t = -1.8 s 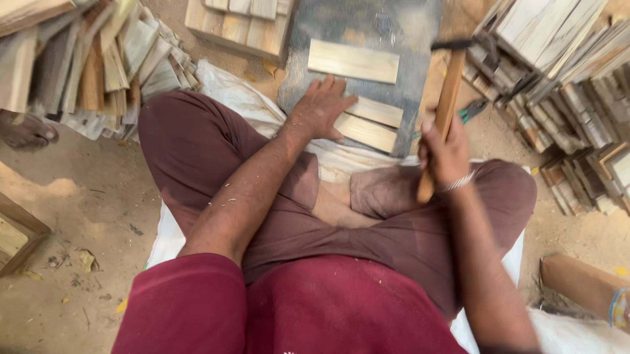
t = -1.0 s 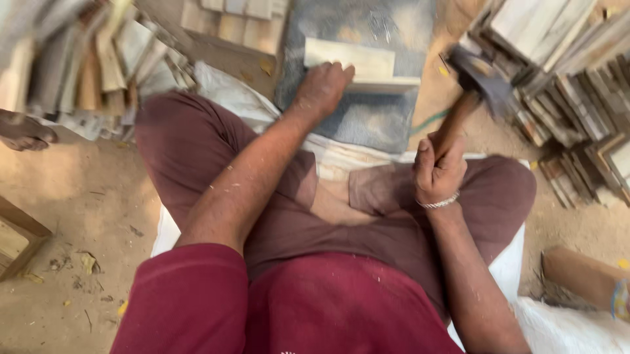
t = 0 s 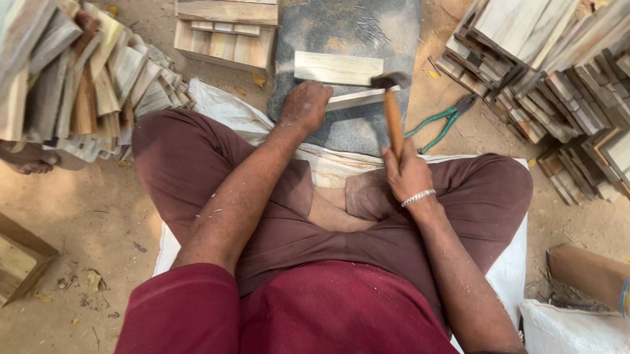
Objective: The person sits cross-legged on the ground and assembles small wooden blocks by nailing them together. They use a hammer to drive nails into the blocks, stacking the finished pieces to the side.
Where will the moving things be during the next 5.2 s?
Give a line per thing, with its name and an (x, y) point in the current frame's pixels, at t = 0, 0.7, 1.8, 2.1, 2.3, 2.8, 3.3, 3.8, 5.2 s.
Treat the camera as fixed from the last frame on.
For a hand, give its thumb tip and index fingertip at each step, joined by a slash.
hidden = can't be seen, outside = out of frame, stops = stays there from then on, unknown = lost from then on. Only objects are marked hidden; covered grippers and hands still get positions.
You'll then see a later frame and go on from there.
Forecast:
claw hammer with wooden handle: (393, 118) (397, 125) (394, 120) (394, 121) (396, 116) (406, 115) (396, 110) (430, 124) (382, 122)
left hand: (319, 104)/(326, 98) (363, 34)/(368, 36) (355, 89)/(352, 89) (356, 89)/(353, 90) (356, 90)/(353, 90) (353, 91)/(352, 90) (353, 89)/(351, 87) (353, 92)/(352, 91) (352, 100)/(351, 78)
right hand: (389, 150)/(403, 149) (390, 154)/(406, 157) (388, 151)/(402, 156) (387, 151)/(401, 156) (393, 147)/(402, 156) (397, 144)/(411, 149) (396, 144)/(410, 148) (403, 148)/(410, 152) (383, 152)/(399, 156)

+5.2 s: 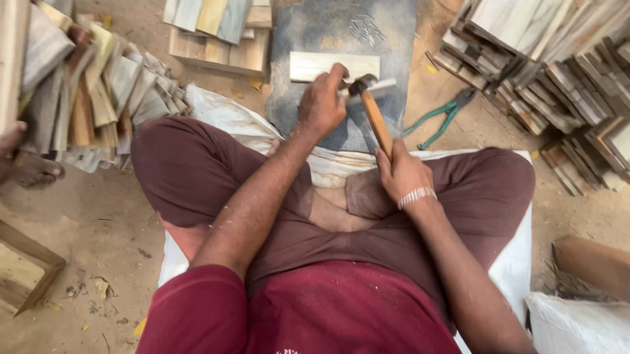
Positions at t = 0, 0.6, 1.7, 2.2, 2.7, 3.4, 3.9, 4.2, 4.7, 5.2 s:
claw hammer with wooden handle: (376, 121) (365, 112) (394, 103) (387, 84) (390, 84) (386, 88) (411, 60) (387, 58) (406, 60) (435, 107)
pair of joined pale wooden slats: (354, 92) (342, 115) (346, 117) (341, 124) (341, 125) (343, 127) (347, 124) (343, 125) (341, 125) (352, 124)
pale wooden slat: (333, 65) (333, 65) (337, 66) (342, 84) (342, 84) (343, 85) (343, 85) (343, 85) (339, 87) (361, 105)
left hand: (345, 99)/(343, 78) (340, 122)/(336, 100) (342, 99)/(343, 73) (316, 108)/(305, 88) (314, 105)/(299, 78) (325, 118)/(308, 85) (338, 145)/(338, 96) (334, 146)/(336, 98) (332, 143)/(327, 95) (315, 114)/(320, 101)
right hand: (378, 152)/(394, 155) (366, 136)/(381, 105) (375, 132)/(385, 128) (372, 118)/(388, 103) (374, 118)/(392, 102) (373, 119)/(389, 102) (398, 81)/(401, 81) (414, 53)/(417, 39) (398, 88)/(405, 77) (406, 122)/(415, 117)

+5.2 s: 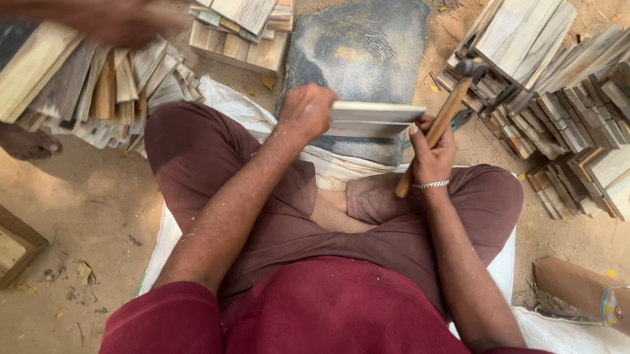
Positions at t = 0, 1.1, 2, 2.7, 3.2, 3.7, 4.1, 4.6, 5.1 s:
claw hammer with wooden handle: (443, 118) (408, 140) (404, 117) (398, 157) (425, 134) (494, 103) (395, 126) (301, 106) (280, 100)
pair of joined pale wooden slats: (364, 127) (357, 128) (341, 118) (338, 116) (370, 96) (366, 95) (283, 91) (276, 93) (269, 96)
pale wooden slat: (372, 111) (363, 118) (339, 85) (337, 83) (399, 89) (395, 86) (315, 85) (311, 83) (307, 79)
left hand: (328, 116)/(334, 104) (325, 122)/(334, 117) (320, 129)/(326, 108) (324, 120)/(289, 99) (369, 90)/(365, 81) (360, 90)/(359, 81) (279, 88)/(271, 77) (269, 89)/(264, 82) (264, 91)/(257, 82)
right hand: (414, 129)/(423, 126) (414, 177)/(422, 141) (392, 147)/(410, 115) (391, 159)/(406, 138) (411, 168)/(446, 133) (443, 145)/(501, 101) (386, 163)/(416, 118) (314, 144)/(313, 97) (311, 140)/(293, 95)

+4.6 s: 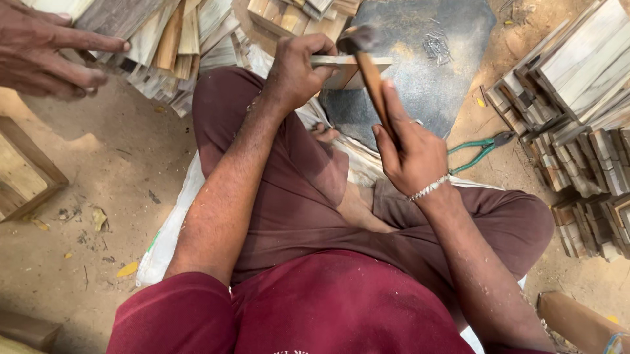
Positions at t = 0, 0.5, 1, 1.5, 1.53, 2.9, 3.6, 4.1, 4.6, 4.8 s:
claw hammer with wooden handle: (376, 90) (356, 80) (385, 97) (574, 143) (581, 148) (441, 192) stops
pair of joined pale wooden slats: (342, 73) (333, 75) (340, 73) (377, 93) (377, 92) (426, 148) hidden hidden hidden hidden
pale wooden slat: (375, 70) (371, 65) (367, 71) (384, 78) (384, 76) (433, 115) (620, 82) stops
dark brown wooden slat: hidden hidden hidden hidden hidden outside outside outside outside (419, 33)
narrow yellowish wooden slat: hidden hidden hidden hidden hidden outside outside outside outside (400, 16)
left hand: (337, 67)/(334, 59) (331, 68)/(327, 57) (334, 62)/(330, 62) (346, 92)/(343, 80) (346, 93)/(344, 80) (407, 100)/(406, 96) (347, 37)/(335, 22) outside (317, 7)/outside (363, 56)/(340, 29)
right hand: (377, 132)/(393, 84) (374, 127)/(373, 77) (388, 136)/(404, 94) (501, 164)/(553, 139) (498, 162)/(550, 139) (488, 156)/(478, 151) (478, 118)/(482, 110) (328, 11)/outside (341, 23)/(366, 16) (380, 86)/(406, 83)

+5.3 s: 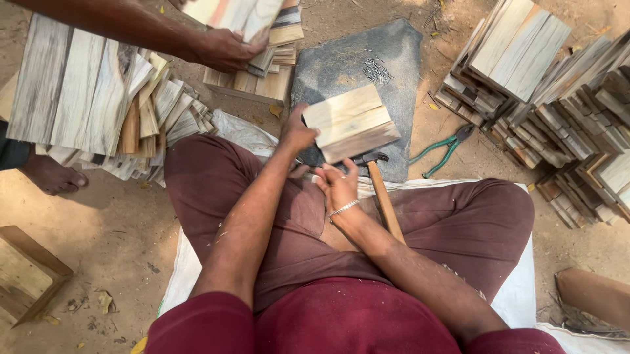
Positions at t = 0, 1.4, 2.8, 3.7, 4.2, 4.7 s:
claw hammer with wooden handle: (384, 200) (384, 200) (384, 200) (409, 193) (420, 159) (412, 158)
dark brown wooden slat: (360, 143) (346, 142) (362, 137) stops
left hand: (318, 131)/(308, 107) (332, 164)/(316, 98) (362, 82)/(359, 81) (351, 121)/(351, 119) (354, 131)/(353, 130) (353, 131)/(352, 132)
right hand: (327, 170)/(345, 161) (370, 130)/(389, 106) (396, 159)/(413, 136) (391, 213)/(388, 201) (400, 177)/(398, 171) (395, 176)/(395, 173)

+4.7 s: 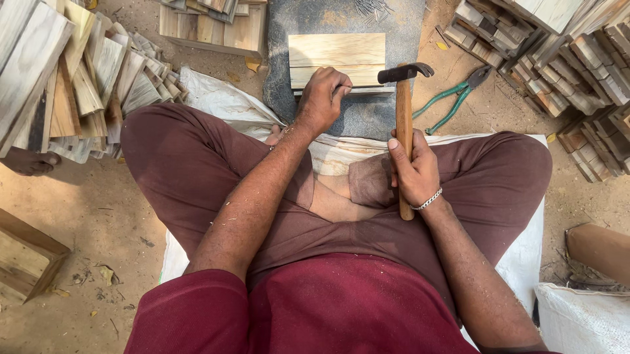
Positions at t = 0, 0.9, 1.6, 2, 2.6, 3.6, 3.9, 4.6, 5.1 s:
claw hammer with wooden handle: (404, 126) (407, 119) (485, 143) (383, 119) (368, 116) (401, 85) (392, 88) (411, 79) (398, 65)
dark brown wooden slat: (354, 91) (353, 89) (345, 91) (343, 94) (343, 121) (348, 103) (348, 112) (354, 116) (357, 115)
left hand: (346, 88)/(345, 90) (346, 94)/(345, 91) (341, 100)/(342, 83) (335, 100)/(339, 84) (337, 129)/(333, 116) (328, 98)/(314, 76) (324, 103)/(309, 80) (333, 112)/(324, 84) (341, 114)/(347, 101)
right hand: (392, 142)/(393, 137) (387, 139)/(398, 138) (423, 144)/(425, 145) (377, 144)/(391, 142) (367, 136)/(383, 139) (379, 106)/(392, 102) (377, 109)/(391, 101) (394, 101)/(408, 96) (422, 69)/(422, 62)

